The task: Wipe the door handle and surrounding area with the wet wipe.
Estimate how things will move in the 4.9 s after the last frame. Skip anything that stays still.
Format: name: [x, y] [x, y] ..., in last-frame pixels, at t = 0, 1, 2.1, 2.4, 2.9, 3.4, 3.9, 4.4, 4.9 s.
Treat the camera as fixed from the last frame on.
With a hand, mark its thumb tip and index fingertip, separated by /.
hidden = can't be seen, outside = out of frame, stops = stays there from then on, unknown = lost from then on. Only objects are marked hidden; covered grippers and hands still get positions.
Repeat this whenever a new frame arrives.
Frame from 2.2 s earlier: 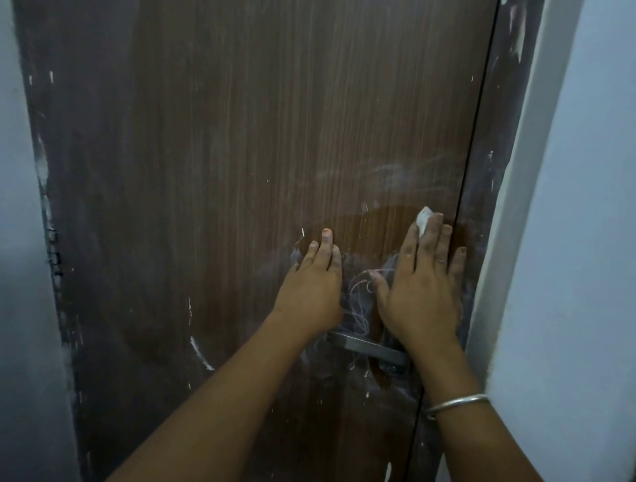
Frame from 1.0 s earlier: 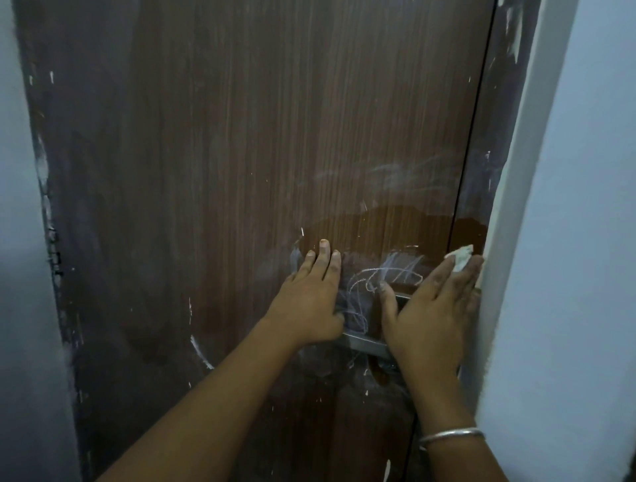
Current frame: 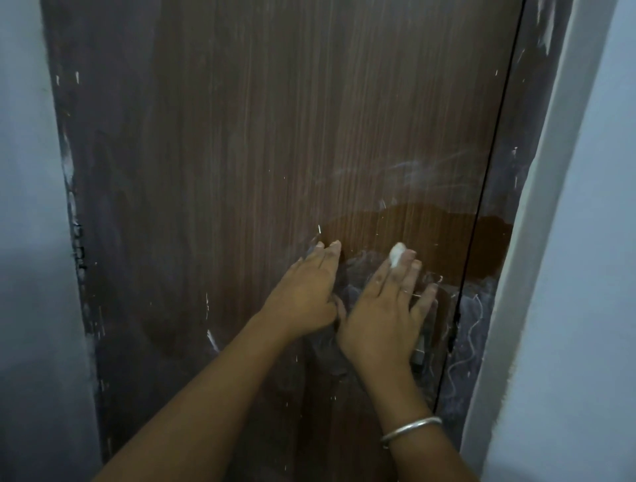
white wet wipe: [396, 254] hidden [383, 265] [399, 265] [443, 271] [462, 276] [485, 259] [479, 275] [475, 303]
left hand: [329, 295]/[336, 239] [330, 281]/[329, 229] [332, 305]/[330, 247] [336, 308]/[331, 247] [331, 307]/[331, 248] [350, 303]/[344, 252] [396, 333]/[398, 335] [404, 343]/[398, 345] [407, 343]/[400, 345]
right hand: [333, 296]/[396, 253] [289, 316]/[306, 263] [336, 311]/[382, 264] [344, 309]/[399, 266] [375, 310]/[435, 272] [399, 307]/[461, 280] [414, 298]/[484, 268] [418, 310]/[475, 283] [415, 329]/[469, 305]

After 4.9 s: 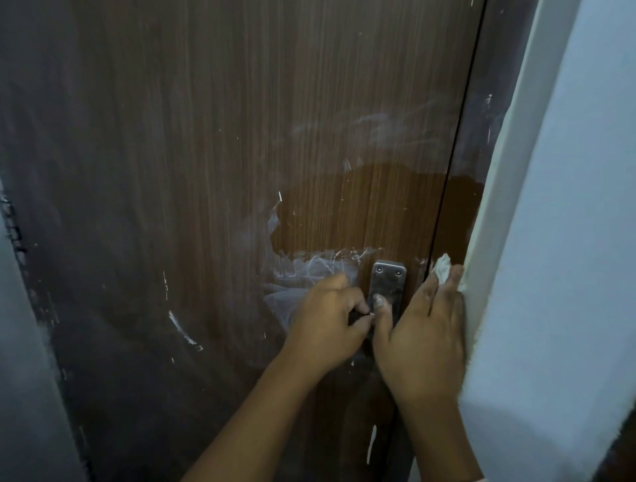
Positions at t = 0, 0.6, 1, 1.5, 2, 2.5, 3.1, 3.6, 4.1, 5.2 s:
white wet wipe: [443, 268] [441, 269] [435, 285] [433, 292] [431, 305] [429, 324] [422, 352] [415, 369] [413, 377] [422, 326]
left hand: [374, 313]/[366, 316] [366, 310]/[359, 317] [367, 314]/[367, 318] [370, 314]/[367, 318] [374, 314]/[367, 317] [368, 316]/[362, 317] [357, 320]/[361, 315] [360, 316]/[361, 314] stops
right hand: [381, 298]/[438, 271] [372, 295]/[432, 267] [371, 310]/[427, 283] [376, 316]/[427, 289] [378, 329]/[428, 304] [374, 349]/[424, 323] [359, 378]/[415, 352] [356, 397]/[408, 367] [353, 404]/[405, 374] [367, 363]/[401, 320]

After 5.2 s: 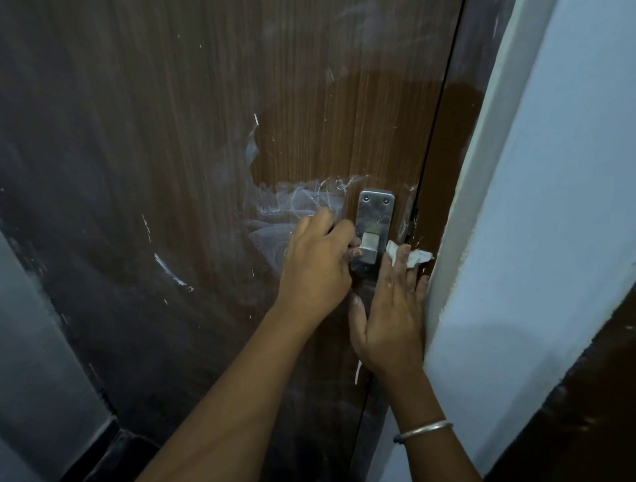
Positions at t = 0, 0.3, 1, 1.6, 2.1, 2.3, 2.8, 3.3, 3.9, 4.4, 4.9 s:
white wet wipe: [409, 255] [414, 230] [420, 196] [350, 173] [362, 173] [366, 177] [351, 180] [350, 177] [313, 181] [294, 179] [271, 180]
left hand: [348, 246]/[349, 245] [348, 245]/[350, 243] [334, 245]/[355, 238] [325, 222]/[336, 193] [366, 177]/[359, 171] [370, 172]/[367, 178] [337, 175]/[345, 176] [348, 192]/[345, 178] [317, 190]/[310, 179] [304, 184]/[293, 177] [278, 183]/[267, 178]
right hand: [353, 292]/[389, 252] [349, 270]/[391, 226] [367, 240]/[397, 188] [315, 219]/[327, 182] [318, 232]/[331, 200] [330, 229]/[337, 199] [323, 241]/[343, 241] [321, 242]/[340, 241] [345, 233]/[344, 237] stops

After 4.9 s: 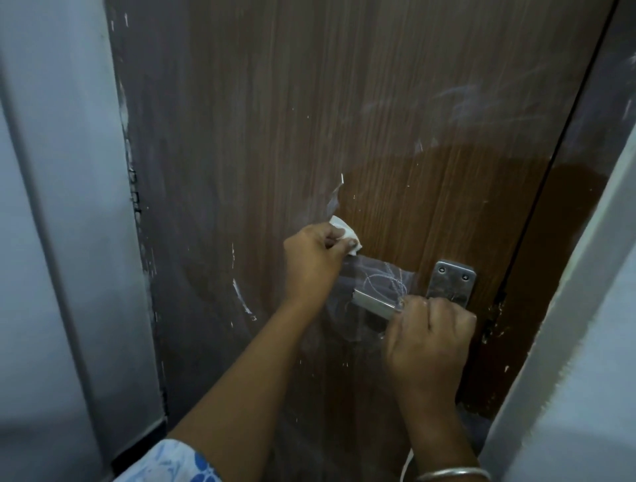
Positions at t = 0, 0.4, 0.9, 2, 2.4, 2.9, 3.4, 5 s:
white wet wipe: [346, 235] [329, 237] [347, 254] [397, 259] [419, 265] [419, 271] [382, 264] hidden
left hand: [352, 238]/[343, 232] [335, 239]/[328, 236] [352, 259]/[346, 254] [407, 263]/[392, 270] [426, 274]/[408, 277] [414, 270]/[416, 262] [377, 266]/[378, 255] unknown

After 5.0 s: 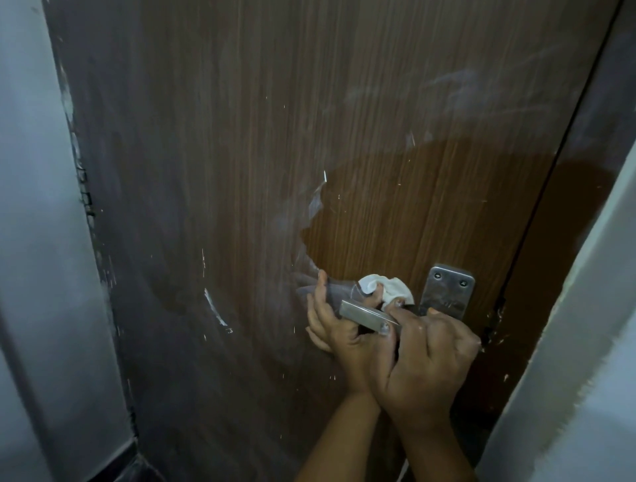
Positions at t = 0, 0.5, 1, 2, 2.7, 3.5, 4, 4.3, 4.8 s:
white wet wipe: hidden hidden [359, 284] [308, 268] [311, 276] [350, 294] [392, 308] [396, 310] [349, 294]

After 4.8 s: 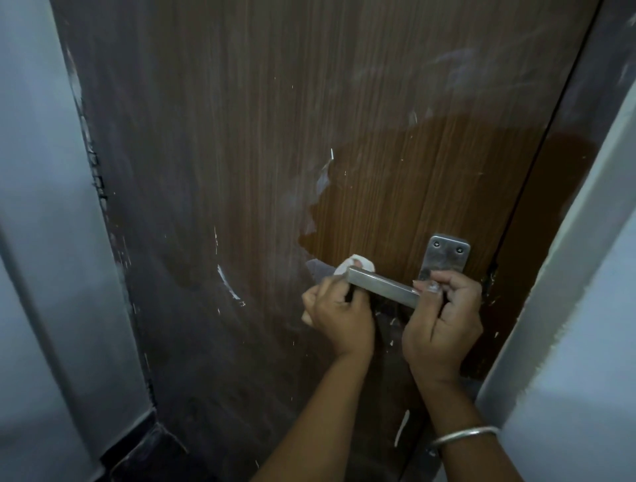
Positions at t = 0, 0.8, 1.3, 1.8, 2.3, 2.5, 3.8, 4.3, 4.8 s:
white wet wipe: [355, 264] [306, 252] [311, 259] [318, 267] [334, 271] [346, 281] [386, 300] [387, 303] [380, 297]
left hand: [363, 278]/[367, 274] [313, 255]/[305, 243] [318, 264]/[314, 253] [323, 274]/[321, 262] [343, 280]/[344, 272] [362, 290]/[363, 290] [399, 318]/[401, 313] [390, 316]/[390, 306] [382, 308]/[383, 304]
right hand: [435, 282]/[432, 271] [432, 281]/[428, 271] [431, 282]/[425, 272] [432, 283]/[428, 270] [430, 280]/[431, 269] [451, 285]/[458, 270] [437, 281]/[445, 276] stops

